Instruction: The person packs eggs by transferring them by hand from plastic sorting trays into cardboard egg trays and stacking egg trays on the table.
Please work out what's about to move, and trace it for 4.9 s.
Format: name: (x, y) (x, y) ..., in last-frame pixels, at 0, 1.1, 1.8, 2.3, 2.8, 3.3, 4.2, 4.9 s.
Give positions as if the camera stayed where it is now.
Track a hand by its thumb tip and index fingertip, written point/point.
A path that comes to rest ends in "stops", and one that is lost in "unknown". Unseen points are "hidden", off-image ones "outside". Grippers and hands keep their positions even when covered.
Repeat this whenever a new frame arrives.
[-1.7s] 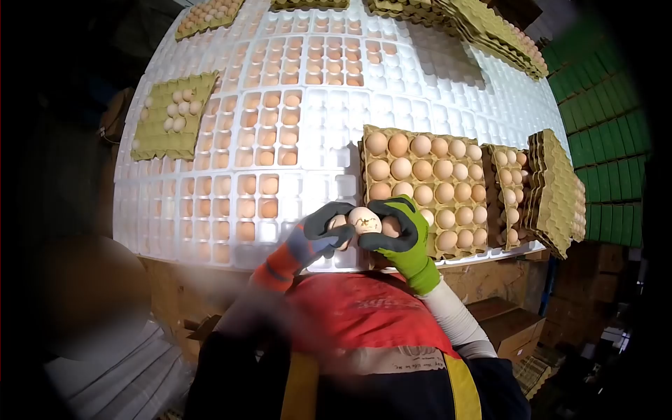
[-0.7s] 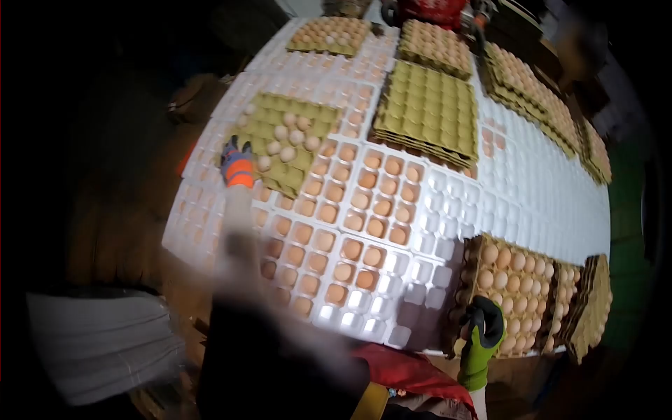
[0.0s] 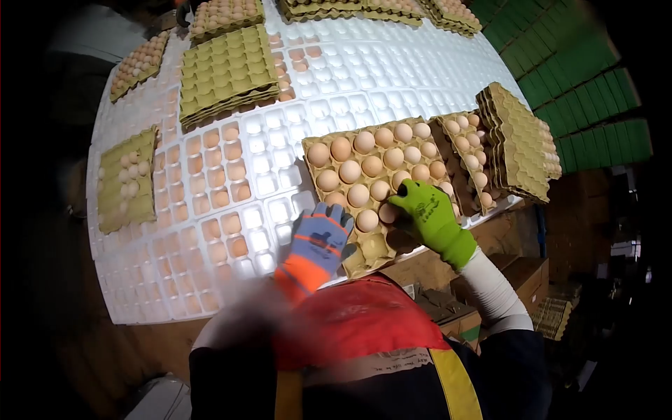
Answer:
handful of eggs: (391, 213) (413, 213) (332, 75) hidden hidden hidden hidden hidden
handful of eggs: (336, 202) (310, 167) (304, 68) (333, 70) hidden hidden hidden hidden
handful of eggs: hidden hidden hidden hidden (406, 131) (403, 151) (400, 117) (393, 70)
handful of eggs: hidden hidden hidden hidden (358, 140) (345, 148) (316, 154) (366, 66)
left hand: (352, 249)/(343, 221) (328, 196)/(320, 168) (315, 81)/(313, 69) (338, 68)/(338, 58) (365, 110)/(367, 93) (359, 154)/(356, 137) (322, 168)/(315, 141) (370, 72)/(366, 64)
right hand: (397, 219)/(393, 203) (420, 208)/(401, 193) (334, 72)/(331, 61) (336, 56)/(332, 52) (414, 131)/(406, 111) (413, 149)/(403, 136) (408, 121)/(399, 110) (391, 63)/(395, 58)

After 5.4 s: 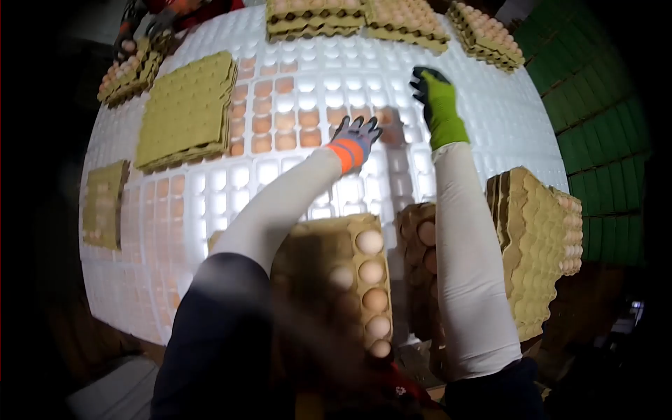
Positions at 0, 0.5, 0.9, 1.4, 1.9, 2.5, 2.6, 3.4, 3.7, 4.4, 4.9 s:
handful of eggs: hidden (247, 268) (200, 300) (261, 312) (209, 303) (183, 304) (177, 308) hidden hidden hidden hidden
handful of eggs: hidden (274, 290) (279, 322) (339, 284) (288, 313) (197, 297) (214, 310) hidden hidden hidden hidden
handful of eggs: hidden hidden hidden hidden hidden hidden hidden (348, 360) (412, 376) (406, 329) (411, 332)
handful of eggs: hidden hidden hidden hidden hidden hidden hidden (303, 357) (322, 345) (310, 349) (208, 347)
left hand: (367, 145)/(379, 131) (250, 273)/(254, 251) (214, 314)/(219, 292) (279, 321)/(284, 299) (221, 312)/(200, 290) (190, 306)/(186, 292) (180, 311)/(176, 295) (307, 388)/(314, 377) (329, 373)/(332, 359) (320, 361)/(314, 336) (363, 315)/(364, 313)
right hand: (419, 71)/(413, 66) (297, 283)/(288, 255) (285, 326)/(272, 301) (358, 286)/(343, 264) (298, 327)/(284, 300) (198, 306)/(195, 292) (211, 311)/(207, 294) (350, 362)/(348, 351) (389, 381)/(406, 356) (394, 346)/(398, 328) (414, 346)/(422, 317)

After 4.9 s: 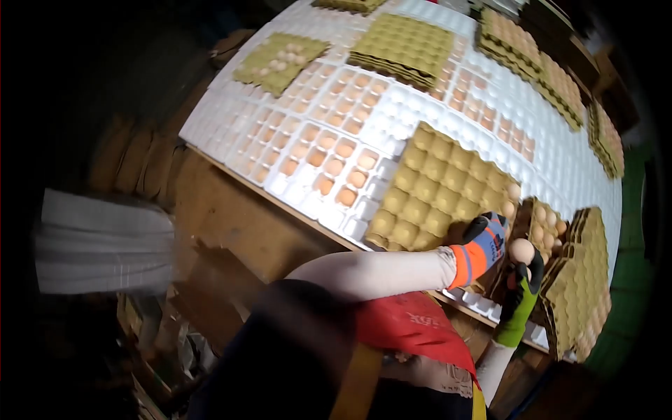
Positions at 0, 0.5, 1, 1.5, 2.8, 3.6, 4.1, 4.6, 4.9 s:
brown cardboard egg tray: (441, 199) (441, 199) (441, 199) (441, 199) (451, 205) (289, 147) stops
handful of eggs: (521, 256) (309, 189) (304, 198) hidden hidden hidden hidden hidden hidden
handful of eggs: (346, 196) (268, 178) (292, 191) (318, 178) hidden hidden hidden hidden hidden
pair of eggs: hidden hidden hidden hidden (504, 224) (330, 152) (349, 144) (404, 173) (417, 121)
pair of eggs: hidden hidden hidden hidden hidden (306, 152) (295, 136) (342, 110) (396, 88)
left hand: (492, 233)/(493, 232) (278, 186)/(271, 173) (291, 189)/(294, 178) (321, 175)/(328, 163) (401, 195)/(405, 187) (232, 143)/(239, 135) (294, 143)/(305, 124) (342, 119)/(347, 99) (396, 94)/(392, 82)
right hand: (521, 266)/(530, 249) (312, 201)/(317, 177) (308, 206)/(310, 194) (334, 231)/(335, 219) (510, 239)/(509, 231) (344, 174)/(343, 163) (322, 146)/(341, 121) (408, 157)/(401, 155) (412, 114)/(420, 114)

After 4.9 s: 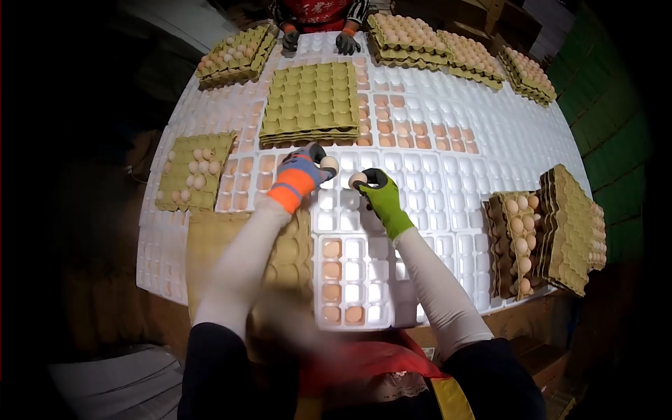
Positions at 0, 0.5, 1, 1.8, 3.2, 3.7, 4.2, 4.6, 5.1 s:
pair of eggs: (359, 182) (354, 161) (359, 162) (359, 162) hidden hidden hidden hidden hidden
pale egg: hidden hidden hidden hidden (216, 229) (191, 210) (191, 210) hidden hidden
light brown egg: hidden hidden hidden hidden hidden hidden (197, 255) (194, 205) hidden
stained brown egg: hidden hidden hidden (215, 223) (215, 223) (215, 223) (215, 223) (215, 223) (191, 200)
handful of eggs: hidden hidden hidden hidden (281, 314) (306, 317) (297, 312) (316, 312) (324, 304)
left hand: (331, 172)/(319, 158) (336, 175)/(330, 157) (159, 232)/(158, 218) (190, 305)/(182, 290) (224, 238)/(213, 224) (234, 304)/(229, 284) (202, 267)/(193, 254) (202, 209)/(194, 194) (203, 204)/(199, 194)
right hand: (354, 184)/(361, 177) (359, 160)/(361, 149) (290, 252)/(302, 239) (579, 300)/(583, 288) (283, 329)/(280, 304) (306, 314)/(298, 291) (293, 310)/(289, 290) (314, 310)/(309, 294) (321, 301)/(317, 282)

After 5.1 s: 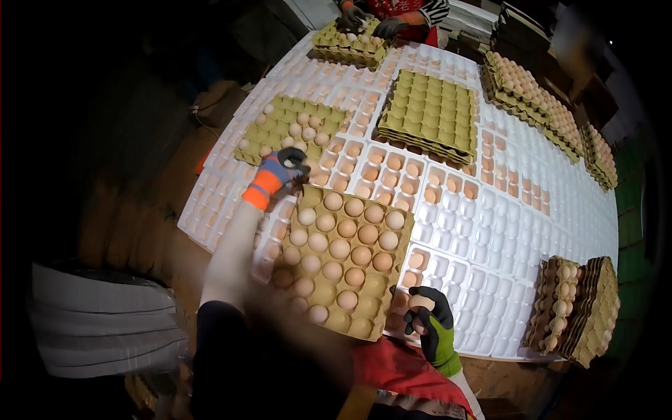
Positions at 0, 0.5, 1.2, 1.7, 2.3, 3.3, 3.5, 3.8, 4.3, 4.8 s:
handful of eggs: (420, 312) (419, 294) (417, 289) (461, 277) (459, 197) hidden hidden hidden hidden hidden
handful of eggs: hidden (319, 241) (360, 238) (391, 232) (428, 214) hidden hidden hidden hidden hidden
handful of eggs: hidden hidden hidden hidden hidden (343, 304) (373, 290) (372, 280) (409, 240) (467, 294)
handful of eggs: hidden hidden hidden hidden hidden hidden (312, 315) (331, 272) (366, 234) (414, 259)
left hand: (309, 172)/(304, 159) (326, 239)/(328, 218) (358, 257)/(369, 246) (383, 246)/(392, 225) (433, 231)/(431, 221) (310, 321)/(313, 304) (308, 323)/(309, 303) (328, 285)/(333, 263) (358, 247)/(369, 223) (415, 261)/(416, 246)
right hand: (419, 309)/(420, 290) (415, 290)/(416, 272) (428, 286)/(412, 276) (470, 267)/(458, 265) (458, 200)/(457, 187) (349, 313)/(349, 292) (361, 304)/(364, 276) (373, 281)/(374, 262) (407, 249)/(410, 232) (477, 286)/(464, 281)

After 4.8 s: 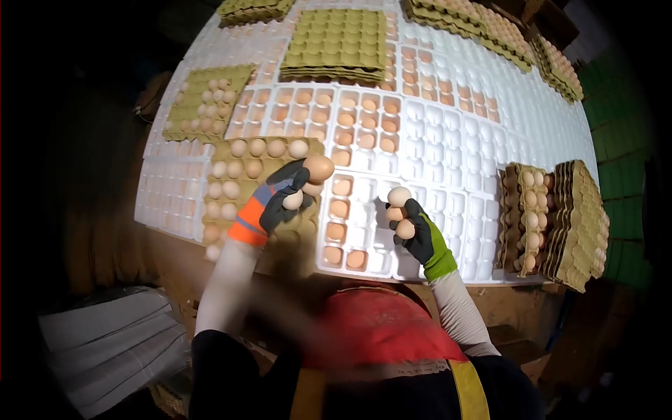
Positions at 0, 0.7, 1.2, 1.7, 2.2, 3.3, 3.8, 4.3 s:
handful of eggs: (400, 212) (391, 187) (360, 196) hidden hidden hidden hidden hidden
handful of eggs: (310, 181) (364, 161) hidden hidden hidden hidden hidden hidden
handful of eggs: hidden hidden (203, 254) (207, 256) (206, 235) (249, 246) (353, 247) (415, 248)
handful of eggs: hidden hidden (220, 254) (216, 259) (210, 243) (391, 250) (397, 250) hidden
left hand: (307, 181)/(314, 168) (368, 161)/(367, 146) (292, 257)/(286, 238) (216, 260)/(208, 244) (214, 242)/(207, 220) (253, 251)/(264, 229) (359, 248)/(352, 231) (414, 254)/(411, 234)
right hand: (408, 202)/(395, 199) (391, 190)/(389, 172) (362, 214)/(356, 197) (223, 264)/(224, 250) (216, 246)/(217, 227) (404, 235)/(383, 239) (397, 256)/(397, 237) (416, 274)/(415, 262)

